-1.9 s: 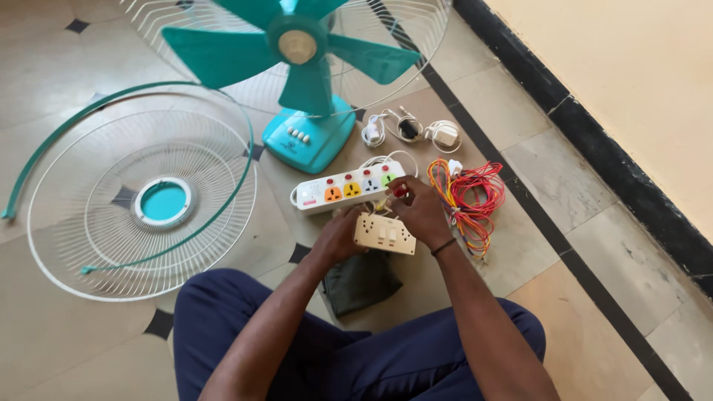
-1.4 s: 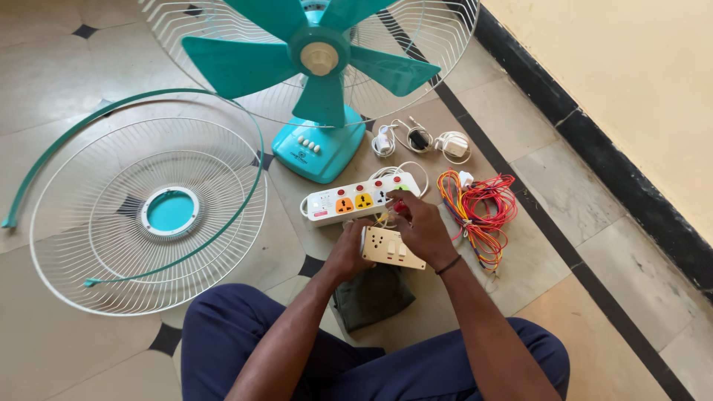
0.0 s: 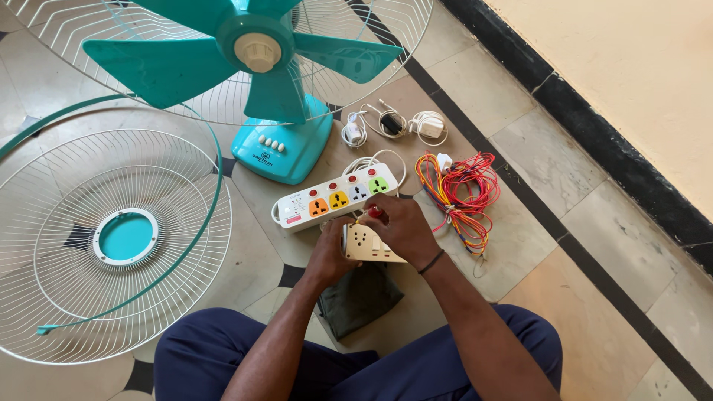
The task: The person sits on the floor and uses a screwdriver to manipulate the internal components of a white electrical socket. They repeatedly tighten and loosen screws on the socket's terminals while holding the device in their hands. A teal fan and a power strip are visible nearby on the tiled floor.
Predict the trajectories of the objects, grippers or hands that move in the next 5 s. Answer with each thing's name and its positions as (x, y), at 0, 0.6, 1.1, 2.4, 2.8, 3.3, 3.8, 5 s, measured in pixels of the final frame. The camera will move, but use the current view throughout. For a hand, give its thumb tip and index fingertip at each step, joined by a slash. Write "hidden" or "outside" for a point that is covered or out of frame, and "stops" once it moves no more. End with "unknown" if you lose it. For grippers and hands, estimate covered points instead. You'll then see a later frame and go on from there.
red and yellow screwdriver: (368, 216) (367, 221) (373, 222) (365, 220) (363, 222) (360, 221) (358, 218) (353, 223)
right hand: (361, 220)/(368, 210) (374, 226)/(366, 223) (376, 234)/(366, 219) (371, 220)/(360, 208) (358, 220)/(357, 203) (359, 221)/(357, 210) (359, 222)/(348, 196) (349, 228)/(342, 211)

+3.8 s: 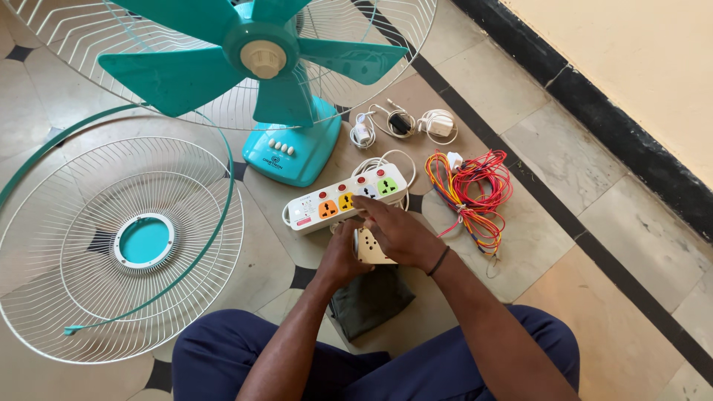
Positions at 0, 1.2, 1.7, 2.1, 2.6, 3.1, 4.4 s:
red and yellow screwdriver: (367, 218) (362, 224) (368, 223) (369, 220) (369, 220) (384, 222) (374, 235)
right hand: (369, 222)/(357, 197) (358, 228)/(351, 211) (357, 222)/(365, 218) (369, 226)/(358, 204) (356, 223)/(365, 217) (372, 224)/(377, 210) (362, 235)/(371, 225)

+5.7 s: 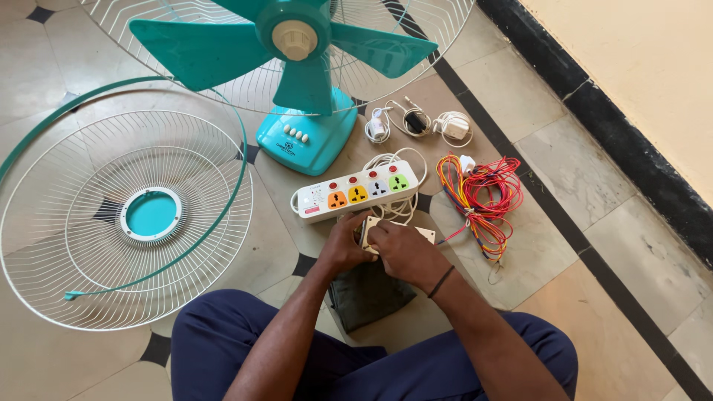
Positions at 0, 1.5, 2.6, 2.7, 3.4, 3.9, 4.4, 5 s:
red and yellow screwdriver: (373, 245) (377, 244) (381, 240) (380, 240) (383, 241) (384, 238) (390, 237) (384, 240)
left hand: (373, 259)/(370, 212) (374, 261)/(371, 215) (376, 259)/(368, 214) (376, 260)/(366, 215) (378, 265)/(373, 220) (377, 261)/(370, 219) (383, 264)/(373, 229) (383, 260)/(376, 217)
right hand: (379, 251)/(376, 245) (382, 249)/(380, 235) (389, 244)/(384, 233) (391, 252)/(382, 237) (394, 249)/(386, 243) (384, 242)/(388, 233) (383, 239)/(373, 225) (378, 243)/(368, 224)

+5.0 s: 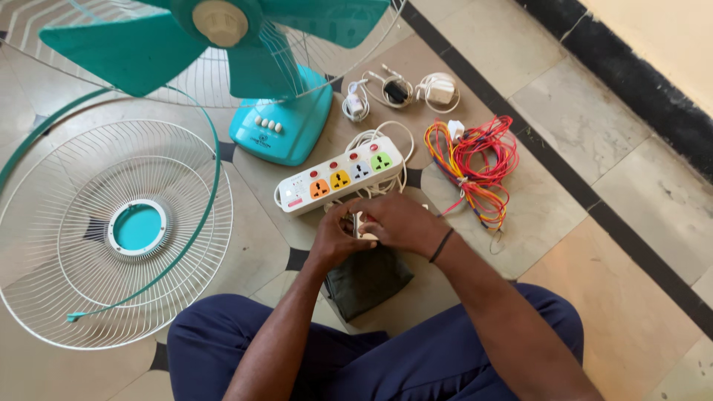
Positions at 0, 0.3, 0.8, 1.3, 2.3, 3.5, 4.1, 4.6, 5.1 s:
cream electrical socket box: (383, 226) (383, 225) (384, 224) (389, 221) (362, 209) (362, 228) (366, 224) stops
red and yellow screwdriver: (369, 225) (370, 219) (369, 219) (380, 195) (446, 160) (406, 191) (404, 198) (401, 199) (395, 198)
left hand: (375, 244)/(364, 201) (374, 246)/(362, 202) (375, 245)/(362, 202) (371, 244)/(359, 202) (340, 221)/(332, 195) (339, 247)/(325, 207) (362, 250)/(359, 207) stops
right hand: (363, 229)/(351, 210) (359, 218)/(363, 207) (360, 227)/(361, 211) (368, 182)/(382, 187) (447, 152)/(448, 140) (409, 195)/(402, 182) (412, 199)/(400, 189) (401, 201)/(407, 190) (392, 204)/(393, 190)

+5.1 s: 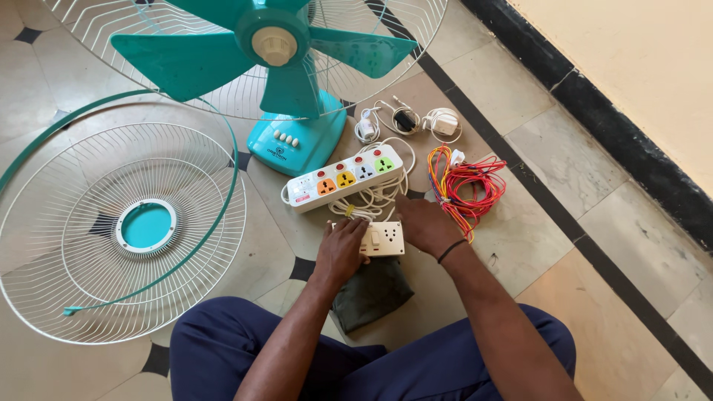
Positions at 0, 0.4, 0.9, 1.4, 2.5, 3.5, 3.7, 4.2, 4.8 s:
red and yellow screwdriver: (402, 215) (409, 216) (410, 213) (406, 210) (406, 211) (415, 230) (415, 235) (412, 241) hidden
right hand: (399, 220)/(401, 208) (418, 224)/(410, 220) (422, 214)/(407, 209) (405, 215)/(402, 203) (393, 201)/(419, 206) (412, 231)/(420, 226) (412, 238)/(419, 229) (411, 238)/(414, 235) (413, 241)/(419, 244)

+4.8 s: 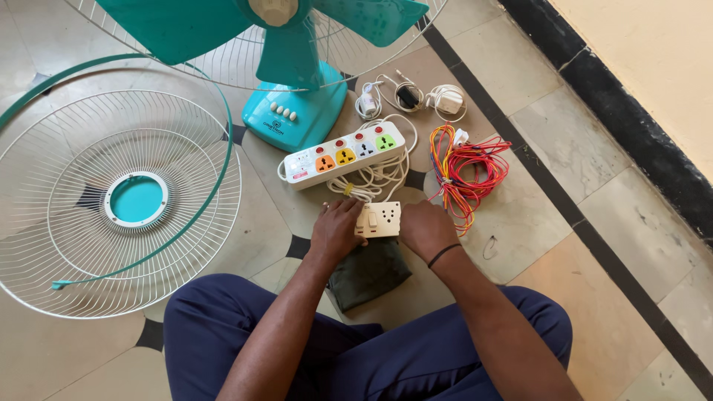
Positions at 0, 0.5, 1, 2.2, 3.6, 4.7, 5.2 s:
red and yellow screwdriver: hidden hidden (410, 228) (346, 194) (330, 202) (336, 190) (332, 193)
left hand: (362, 245)/(361, 201) (362, 243)/(362, 200) (362, 243)/(361, 201) (331, 246)/(326, 216) (341, 230)/(331, 205) (335, 200)/(330, 196) (333, 201)/(328, 192)
right hand: (408, 221)/(414, 223) (411, 229)/(407, 227) (420, 233)/(416, 223) (342, 201)/(344, 178) (333, 206)/(325, 201) (324, 199)/(327, 174) (327, 201)/(322, 182)

